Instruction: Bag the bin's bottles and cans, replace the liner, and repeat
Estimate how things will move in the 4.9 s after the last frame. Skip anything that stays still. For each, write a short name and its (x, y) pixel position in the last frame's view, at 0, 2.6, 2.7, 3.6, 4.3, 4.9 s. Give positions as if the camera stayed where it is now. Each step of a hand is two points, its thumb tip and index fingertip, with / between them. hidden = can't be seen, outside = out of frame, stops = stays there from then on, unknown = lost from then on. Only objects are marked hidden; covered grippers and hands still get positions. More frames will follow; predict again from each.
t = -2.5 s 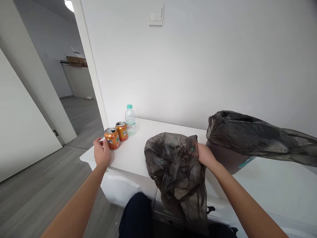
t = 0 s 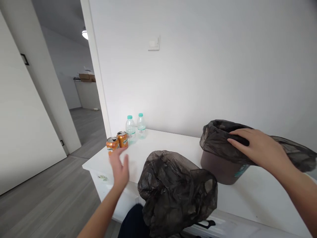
dark translucent trash bag: (174, 190) (191, 154) (189, 137) (182, 141) (178, 164) (179, 171)
brown bin with dark liner: (226, 155) (263, 152) stops
right hand: (228, 140)/(230, 135) (268, 116)/(260, 114) (267, 105)/(264, 99) (276, 162)/(265, 148) (244, 199)/(233, 183) (189, 138)/(187, 132)

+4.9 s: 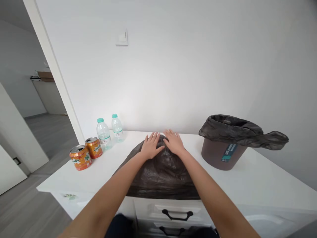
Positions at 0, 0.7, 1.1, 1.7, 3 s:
dark translucent trash bag: (161, 172) (160, 172) (155, 169) (152, 168) (165, 177)
left hand: (165, 145)/(161, 133) (164, 152)/(160, 143) (144, 153)/(140, 146) (171, 178)/(173, 165) (167, 145)/(165, 140)
right hand: (165, 138)/(163, 131) (162, 147)/(163, 142) (164, 148)/(164, 143) (165, 148)/(165, 143) (177, 153)/(178, 148)

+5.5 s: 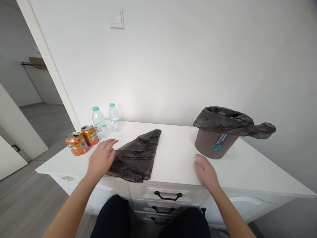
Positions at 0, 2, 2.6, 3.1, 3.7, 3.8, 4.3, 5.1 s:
dark translucent trash bag: (136, 159) (135, 166) (135, 160) (132, 164) (138, 159) (135, 161) (125, 171) (135, 164)
left hand: (115, 149)/(119, 140) (115, 158)/(117, 150) (108, 157)/(113, 155) (109, 158)/(113, 155) (108, 158)/(113, 155) (109, 158)/(113, 155) (109, 158)/(114, 156) (135, 159)/(140, 154)
right hand: (198, 162)/(196, 154) (155, 133)/(158, 132) (153, 137)/(155, 129) (143, 153)/(143, 150) (148, 144)/(147, 143) (144, 146)/(141, 144) (132, 187)/(123, 180) (131, 168)/(136, 157)

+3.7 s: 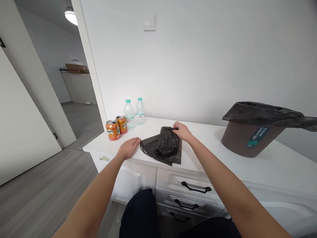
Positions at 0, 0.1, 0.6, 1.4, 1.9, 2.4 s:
dark translucent trash bag: (164, 145) (163, 145) (157, 151) (162, 150) stops
left hand: (139, 141)/(141, 140) (139, 141)/(140, 141) (139, 141)/(141, 141) (162, 145)/(164, 142) (160, 144)/(161, 139) (160, 143)/(162, 139)
right hand: (174, 132)/(173, 130) (172, 132)/(169, 130) (165, 165)/(155, 158) (159, 151)/(161, 144) (161, 156)/(164, 147) (179, 172)/(184, 157)

